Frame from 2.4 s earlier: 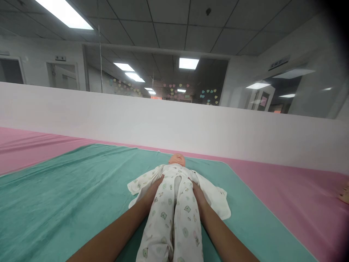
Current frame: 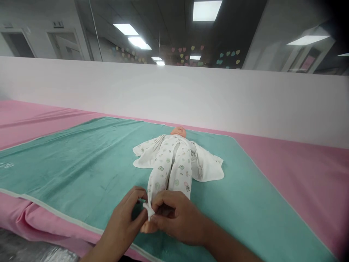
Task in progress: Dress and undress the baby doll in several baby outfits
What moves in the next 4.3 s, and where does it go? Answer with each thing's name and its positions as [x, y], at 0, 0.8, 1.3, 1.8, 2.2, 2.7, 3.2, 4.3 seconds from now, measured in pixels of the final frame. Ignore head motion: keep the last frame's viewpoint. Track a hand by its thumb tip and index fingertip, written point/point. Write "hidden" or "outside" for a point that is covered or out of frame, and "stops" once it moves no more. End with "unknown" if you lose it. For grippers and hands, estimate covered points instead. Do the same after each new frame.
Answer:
left hand: [146, 206]/[147, 204] [136, 218]/[145, 205] [127, 236]/[147, 214] [134, 224]/[146, 214] [157, 236]/[167, 224] [159, 223]/[160, 217] [163, 202]/[164, 199] [156, 220]/[163, 226]
right hand: [154, 219]/[158, 216] [159, 225]/[151, 219] [150, 243]/[150, 239] [170, 206]/[171, 216] [169, 218]/[184, 216] [177, 203]/[179, 203] [172, 201]/[172, 195] [165, 221]/[164, 216]

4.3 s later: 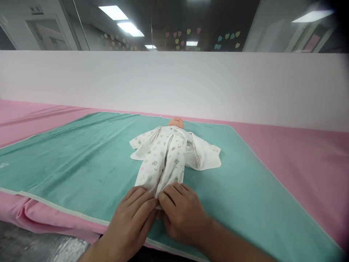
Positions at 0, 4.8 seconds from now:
white printed baby pants: [166, 160] [161, 169]
left hand: [153, 209]/[159, 213] [144, 163]/[144, 168]
right hand: [161, 210]/[161, 204] [188, 174]/[181, 179]

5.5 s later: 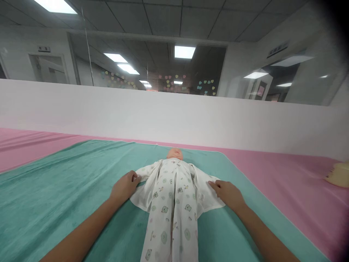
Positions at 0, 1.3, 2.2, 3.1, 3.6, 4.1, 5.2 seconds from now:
white printed baby shirt: [175, 171] [175, 172] [173, 176] [169, 181] [167, 182] [171, 180] [174, 182]
left hand: [140, 176]/[137, 182] [147, 183]/[140, 190] [150, 180]/[148, 183] [169, 213]/[179, 206] [168, 212]/[179, 204] [164, 199]/[168, 201] [134, 172]/[131, 175]
right hand: [210, 182]/[220, 194] [220, 174]/[219, 176] [190, 187]/[184, 183] [170, 169]/[172, 167] [168, 161]/[168, 163] [178, 155]/[178, 159] [194, 171]/[191, 166]

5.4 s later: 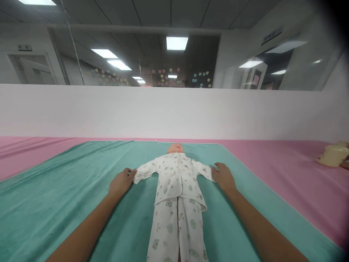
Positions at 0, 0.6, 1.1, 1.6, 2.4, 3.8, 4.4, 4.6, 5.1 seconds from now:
white printed baby pants: [177, 220] [177, 220] [177, 220] [177, 220] [177, 220] [181, 229] [179, 227] stops
left hand: [135, 169]/[133, 174] [137, 168]/[135, 168] [128, 167]/[127, 164] [127, 169]/[128, 162] [138, 182]/[136, 174] outside [174, 172]/[173, 175] stops
right hand: [213, 167]/[214, 166] [220, 170]/[224, 176] [229, 167]/[231, 172] [228, 167]/[228, 164] [216, 192]/[212, 188] outside [181, 178]/[183, 177] [176, 179]/[181, 175] [180, 175]/[182, 178]

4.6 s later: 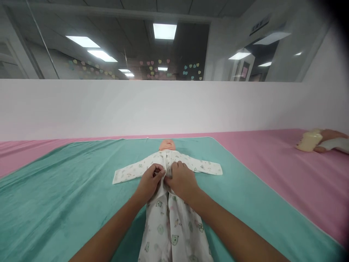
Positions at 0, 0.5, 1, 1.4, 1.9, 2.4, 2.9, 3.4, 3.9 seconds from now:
left hand: [163, 169]/[163, 172] [164, 170]/[164, 172] [172, 166]/[170, 170] [172, 167]/[170, 170] [169, 167]/[168, 171] [172, 169]/[168, 173] [170, 167]/[168, 172] [169, 168]/[169, 166] [168, 168]/[169, 164]
right hand: [167, 177]/[173, 172] [172, 172]/[174, 175] [174, 164]/[175, 172] [174, 164]/[173, 172] [172, 165]/[173, 177] [170, 174]/[172, 170] [170, 175]/[172, 169] [172, 170]/[171, 168] [172, 169]/[172, 166]

